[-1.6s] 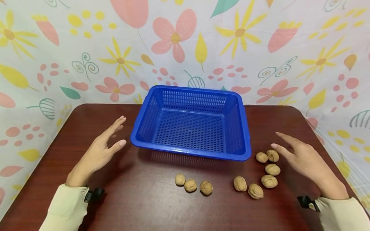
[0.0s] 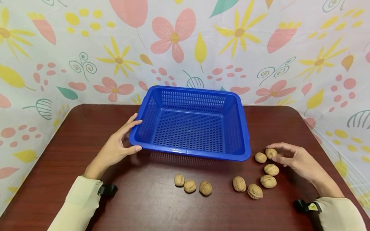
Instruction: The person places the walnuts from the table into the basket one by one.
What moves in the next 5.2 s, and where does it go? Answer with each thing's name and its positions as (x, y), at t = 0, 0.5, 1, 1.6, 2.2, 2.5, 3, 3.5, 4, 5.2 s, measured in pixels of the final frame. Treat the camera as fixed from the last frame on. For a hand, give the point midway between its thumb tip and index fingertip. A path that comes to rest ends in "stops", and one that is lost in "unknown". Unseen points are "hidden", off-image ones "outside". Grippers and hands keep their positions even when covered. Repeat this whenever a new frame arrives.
walnut: (271, 153) (269, 127) (213, 112) (168, 117) (162, 135) (160, 139) stops
right hand: (276, 152) (271, 127) (217, 112) (172, 118) (166, 136) (164, 139) (164, 137) (187, 119) (243, 119) (269, 155)

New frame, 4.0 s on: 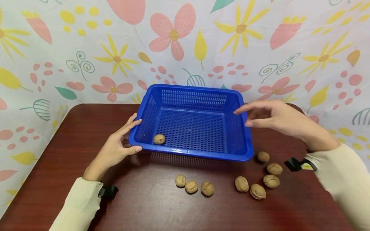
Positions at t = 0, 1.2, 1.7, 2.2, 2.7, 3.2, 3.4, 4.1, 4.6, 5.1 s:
walnut: (263, 157) (263, 157) (264, 157) (269, 150) (274, 133) (241, 115) (222, 112) (174, 110) (165, 117) (163, 124)
right hand: (245, 119) (271, 155) (270, 155) (276, 149) (280, 132) (246, 114) (226, 110) (179, 109) (169, 115) (167, 122)

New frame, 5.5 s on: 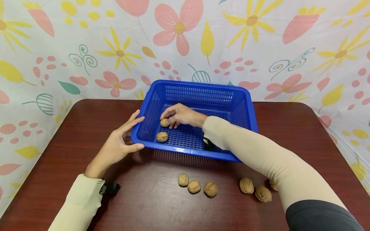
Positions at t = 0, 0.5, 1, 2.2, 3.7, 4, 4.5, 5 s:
walnut: (283, 172) (283, 172) (283, 172) (283, 172) (284, 141) (270, 120) (220, 99) (190, 98)
right hand: (169, 121) (176, 99) (227, 100) (292, 163) (291, 138) (277, 118) (224, 96) (194, 95)

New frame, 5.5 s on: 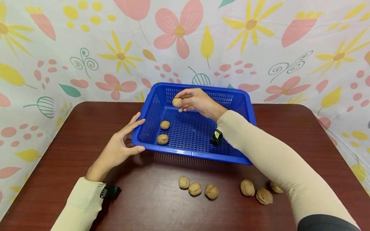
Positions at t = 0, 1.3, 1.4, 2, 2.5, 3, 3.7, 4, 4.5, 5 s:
walnut: (177, 103) (168, 112) stops
walnut: (276, 187) (276, 187) (276, 187) (276, 187) (276, 187) (276, 187) (276, 187) (277, 185) (282, 172) (273, 133)
right hand: (181, 100) (172, 110) (172, 110) (204, 93) (270, 118) (294, 162) (289, 179) (285, 181) (290, 170) (282, 130)

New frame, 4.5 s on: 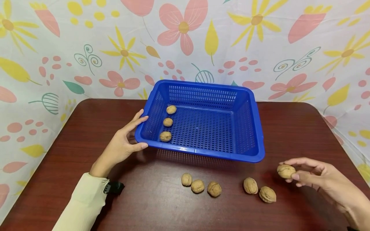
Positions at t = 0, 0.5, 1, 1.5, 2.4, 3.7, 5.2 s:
walnut: (286, 171) (278, 131) (226, 99) (187, 106) (182, 133) (180, 138) (180, 138)
right hand: (295, 169) (287, 128) (233, 97) (193, 103) (186, 131) (194, 114) (287, 187)

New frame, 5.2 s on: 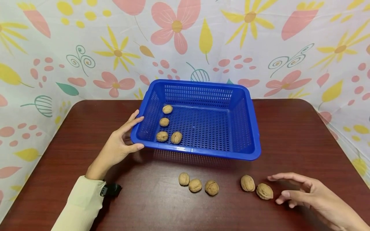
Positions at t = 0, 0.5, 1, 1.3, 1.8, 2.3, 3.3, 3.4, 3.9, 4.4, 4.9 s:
walnut: (265, 191) (265, 191) (264, 193) (271, 186) (266, 149) (206, 98) (180, 119) (179, 119) (179, 123) stops
right hand: (283, 183) (275, 190) (272, 190) (279, 183) (272, 145) (214, 98) (185, 116) (185, 118) (184, 120) (184, 120) (192, 105)

